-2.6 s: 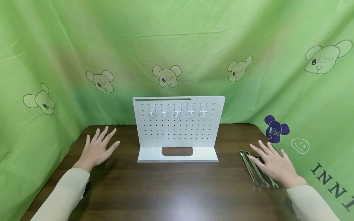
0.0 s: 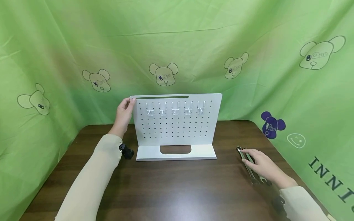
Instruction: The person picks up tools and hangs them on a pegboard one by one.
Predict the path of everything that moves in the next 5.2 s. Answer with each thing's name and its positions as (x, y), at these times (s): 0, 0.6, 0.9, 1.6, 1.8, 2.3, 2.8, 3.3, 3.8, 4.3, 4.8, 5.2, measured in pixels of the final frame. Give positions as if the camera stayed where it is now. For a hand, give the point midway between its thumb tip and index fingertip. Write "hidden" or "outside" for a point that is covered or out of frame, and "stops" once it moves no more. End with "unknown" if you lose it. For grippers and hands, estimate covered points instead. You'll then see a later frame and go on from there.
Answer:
large silver combination wrench: (246, 165) (246, 165) (246, 165) (246, 165) (246, 166) (244, 164) (245, 163) (247, 164) (245, 163) (236, 158) (224, 155) (213, 152)
right hand: (251, 155) (254, 158) (255, 162) (256, 166) (256, 167) (256, 168) (257, 168) (255, 167) (254, 166) (245, 161) (233, 158) (222, 156)

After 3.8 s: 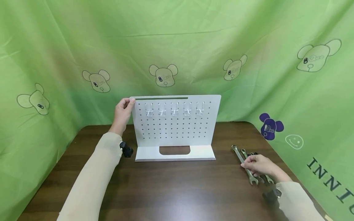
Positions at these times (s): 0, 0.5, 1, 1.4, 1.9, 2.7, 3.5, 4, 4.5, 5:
large silver combination wrench: (243, 164) (234, 159) (223, 156) (212, 153) (196, 149) (173, 150) (157, 139) (155, 134) (154, 134) (153, 132)
right hand: (252, 166) (243, 162) (231, 159) (221, 156) (205, 154) (182, 152) (167, 142) (164, 138) stops

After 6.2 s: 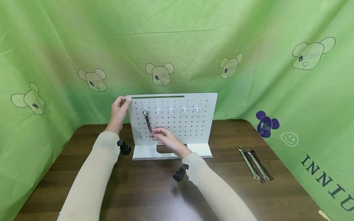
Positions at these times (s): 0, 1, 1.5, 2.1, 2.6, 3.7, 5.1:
right hand: (163, 133) (179, 137) (194, 139) (211, 142) (229, 146) (258, 157) (253, 163)

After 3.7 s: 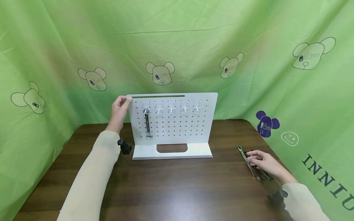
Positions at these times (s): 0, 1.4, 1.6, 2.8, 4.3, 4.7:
medium silver combination wrench: (248, 163) (245, 163) (244, 163) (245, 161) (238, 156) (229, 152)
right hand: (258, 157) (253, 163) (254, 164) (254, 162) (246, 158) (238, 154)

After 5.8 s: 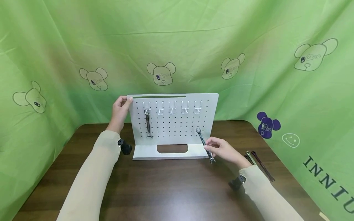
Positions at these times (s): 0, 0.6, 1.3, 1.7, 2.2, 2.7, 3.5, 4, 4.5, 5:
medium silver combination wrench: (205, 145) (188, 142) (175, 138) (168, 134) (166, 131) (165, 131) (163, 129) (160, 124) stops
right hand: (214, 148) (197, 144) (184, 140) (177, 135) (175, 132) (173, 132) (172, 131) (174, 129) (176, 130) (179, 132)

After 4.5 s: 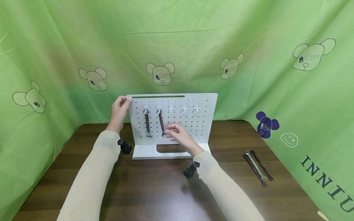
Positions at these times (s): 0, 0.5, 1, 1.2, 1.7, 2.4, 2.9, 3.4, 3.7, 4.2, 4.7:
right hand: (175, 129) (179, 132) (188, 136) (194, 137) (208, 142) (233, 152) (252, 161) (265, 166) (263, 166) (260, 167) (260, 169)

